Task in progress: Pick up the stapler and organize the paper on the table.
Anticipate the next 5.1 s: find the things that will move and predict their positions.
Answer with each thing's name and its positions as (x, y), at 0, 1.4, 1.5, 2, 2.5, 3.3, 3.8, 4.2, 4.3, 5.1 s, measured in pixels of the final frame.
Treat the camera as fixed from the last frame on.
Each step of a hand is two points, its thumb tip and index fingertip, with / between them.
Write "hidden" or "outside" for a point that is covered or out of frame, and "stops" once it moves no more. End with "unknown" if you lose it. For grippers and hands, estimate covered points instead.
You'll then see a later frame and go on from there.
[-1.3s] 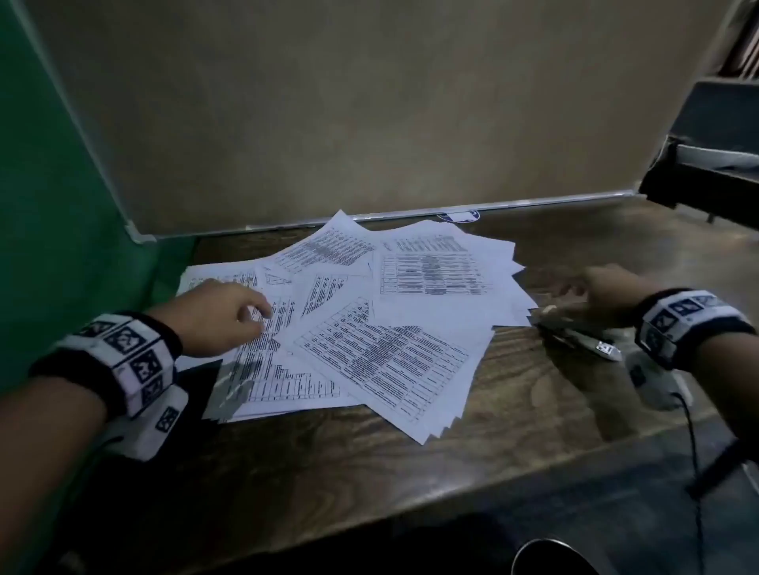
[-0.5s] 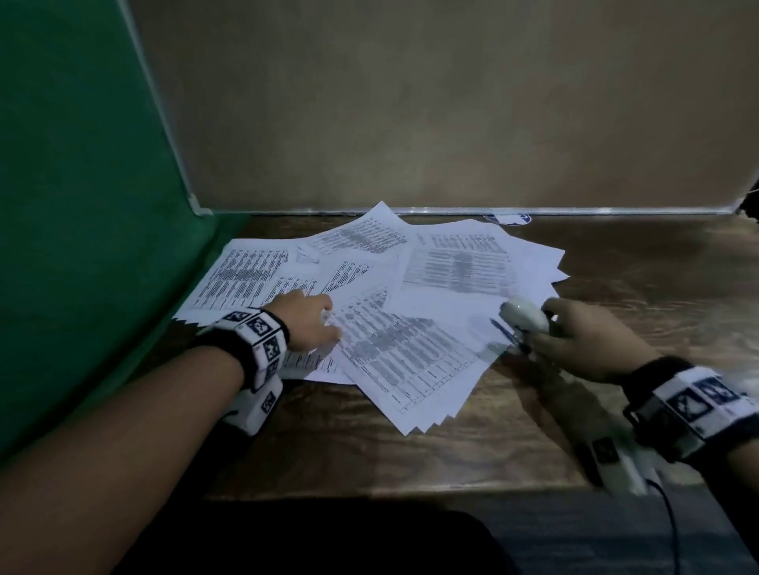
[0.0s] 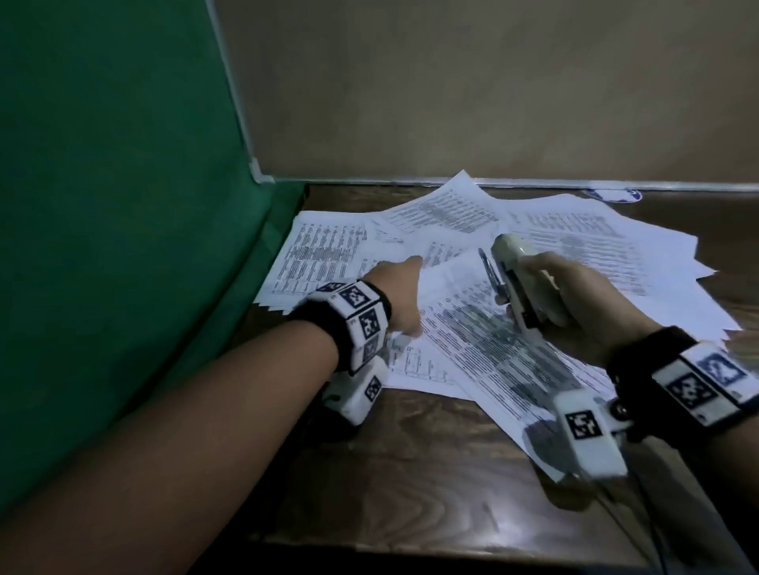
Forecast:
pale green stapler: (527, 282) (533, 289) (533, 288) (560, 273) (544, 289) (524, 301) (529, 290) (527, 284) (536, 273) (522, 293)
set of printed sheets: (498, 350) (427, 314) (427, 314) (450, 316) (439, 273) (446, 274) (449, 286) (458, 272) (467, 256) (458, 284)
left hand: (419, 327)/(416, 267) (371, 258)/(354, 215) (420, 272)/(407, 254) (510, 355)/(494, 308) (404, 269)/(427, 277) (453, 277)/(439, 258) (432, 292)/(479, 266) (472, 274)/(469, 249) (465, 264)/(483, 227) (474, 292)/(477, 277)
right hand: (519, 264)/(502, 272) (520, 278)/(519, 288) (521, 275)/(522, 285) (546, 254)/(552, 262) (525, 274)/(516, 264) (498, 287)/(501, 277) (506, 288)/(499, 272) (494, 287)/(505, 278) (503, 276)/(515, 265) (493, 302)/(495, 295)

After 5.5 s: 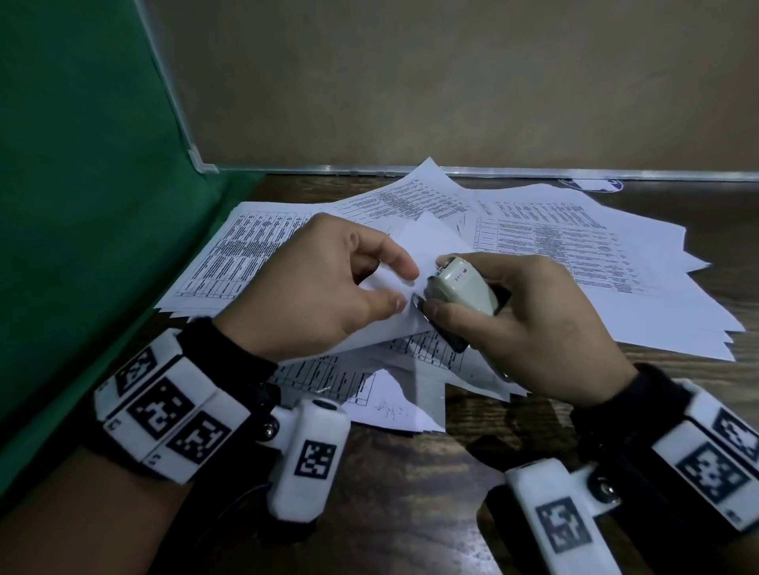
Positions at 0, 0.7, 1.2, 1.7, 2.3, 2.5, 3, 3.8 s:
pale green stapler: (465, 293) (471, 290) (471, 293) (467, 291) (464, 295) (465, 294) (461, 295) (448, 300)
left hand: (411, 299)/(413, 280) (404, 291)/(412, 273) (403, 292)/(410, 273) (404, 286)/(414, 258) (405, 295)/(418, 270) (407, 299)/(420, 274) (405, 301)/(420, 277) (397, 301)/(412, 273)
right hand: (430, 299)/(450, 314) (439, 293)/(449, 302) (436, 296)/(442, 295) (434, 310)/(429, 282) (431, 307)/(430, 290) (433, 313)/(428, 268) (430, 303)/(439, 302) (430, 330)/(420, 255)

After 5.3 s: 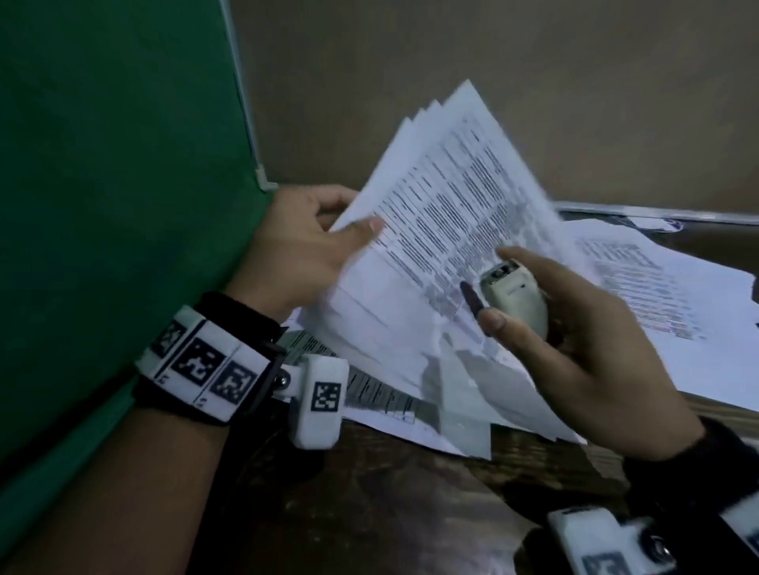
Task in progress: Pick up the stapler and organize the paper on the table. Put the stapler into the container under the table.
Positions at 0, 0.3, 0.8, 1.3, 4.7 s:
pale green stapler: (516, 301) (506, 312) (516, 314) (532, 318) hidden
set of printed sheets: (445, 255) (474, 283) (499, 331) (504, 346) (471, 341)
left hand: (378, 225)/(383, 217) (415, 285)/(438, 257) (455, 306)/(474, 294) (472, 326)/(494, 314) unknown
right hand: (490, 317)/(493, 248) (483, 322)/(482, 280) (481, 324)/(492, 301) (489, 320)/(515, 329) unknown

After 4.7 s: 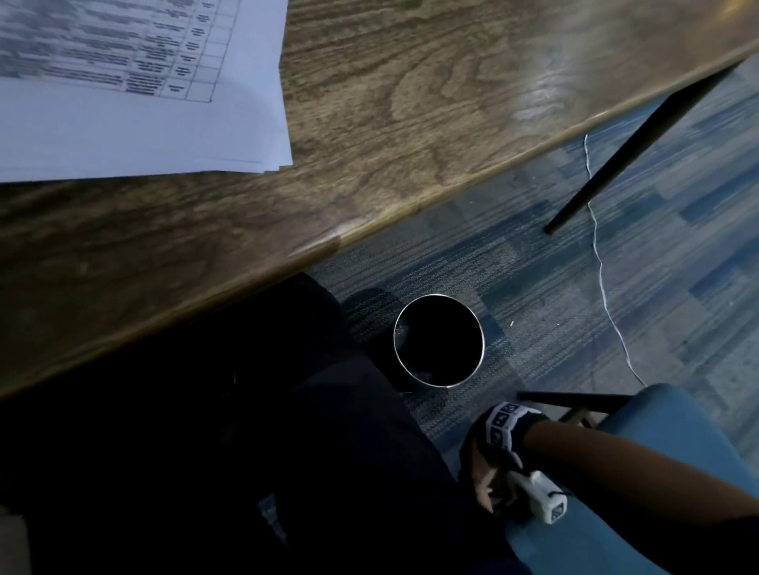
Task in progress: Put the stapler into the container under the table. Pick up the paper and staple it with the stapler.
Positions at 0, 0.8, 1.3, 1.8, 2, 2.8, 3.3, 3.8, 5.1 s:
pale green stapler: hidden hidden (371, 345) outside outside outside outside outside outside
set of printed sheets: (130, 71) (100, 59) (65, 44) outside outside outside outside hidden outside

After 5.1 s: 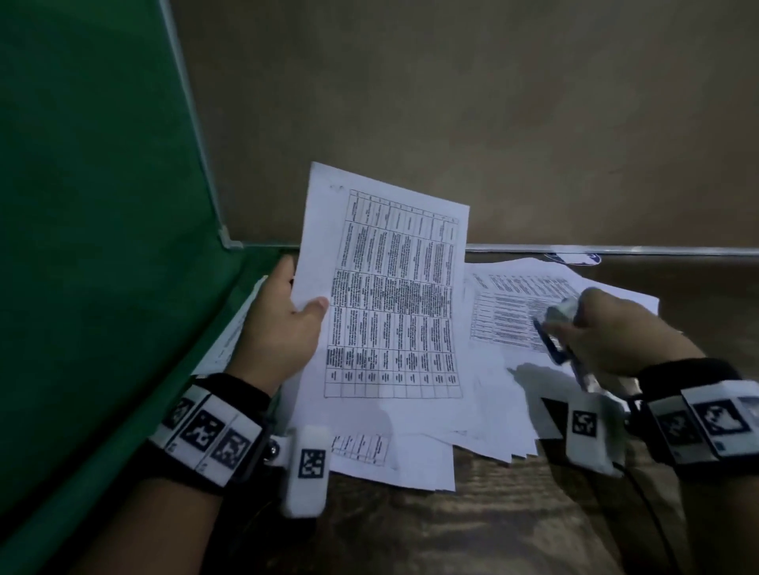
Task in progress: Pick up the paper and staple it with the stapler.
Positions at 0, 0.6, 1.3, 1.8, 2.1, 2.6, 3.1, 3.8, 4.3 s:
pale green stapler: (574, 338) (467, 152) (467, 148) (466, 147) (469, 143) (478, 139) (518, 146) (490, 332) (487, 333)
set of printed sheets: (385, 296) (381, 291) (393, 305) (393, 306) (396, 312) (402, 323) (385, 301) (322, 291) (317, 291)
set of printed sheets: (235, 332) (235, 332) (235, 332) (235, 332) (235, 332) (235, 332) (235, 332) (235, 332) (261, 351)
left hand: (323, 297)/(325, 265) (339, 299)/(357, 260) (354, 306)/(373, 260) (358, 306)/(375, 260) (365, 303)/(381, 258) (370, 312)/(390, 276) (320, 332)/(322, 296) (287, 304)/(267, 292) (249, 342)/(212, 349)
right hand: (537, 319)/(571, 334) (476, 104)/(459, 122) (475, 99)/(463, 109) (467, 96)/(458, 109) (463, 90)/(455, 122) (456, 85)/(459, 132) (525, 82)/(524, 111) (475, 287)/(465, 312) (468, 292)/(464, 323)

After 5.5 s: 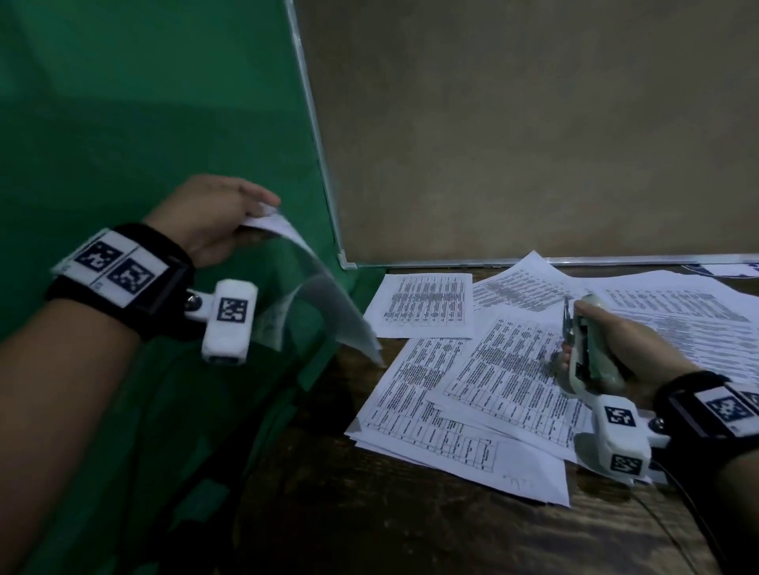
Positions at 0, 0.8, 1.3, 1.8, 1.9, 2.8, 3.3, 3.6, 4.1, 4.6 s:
pale green stapler: (592, 349) (572, 322) (587, 308) (601, 281) (568, 296) (518, 343) (506, 344) (502, 339) (503, 336) (506, 357)
set of printed sheets: (314, 285) hidden (576, 327) (496, 237) (543, 293) (408, 333) (448, 375) (455, 379) (460, 382) (457, 388)
left hand: (262, 216)/(276, 206) (406, 212)/(399, 231) (448, 253)/(460, 253) (391, 193)/(403, 184) (406, 259)/(421, 249) (399, 306)/(412, 306) (448, 334)/(458, 327) (455, 337)/(468, 320) (454, 341)/(465, 328) (453, 343)/(465, 336)
right hand: (572, 303)/(568, 332) (526, 310)/(524, 302) (538, 288)/(536, 264) (571, 248)/(588, 245) (535, 274)/(553, 263) (494, 331)/(489, 329) (483, 344)/(487, 341) (477, 336)/(490, 344) (474, 332)/(491, 346) (474, 335)/(489, 361)

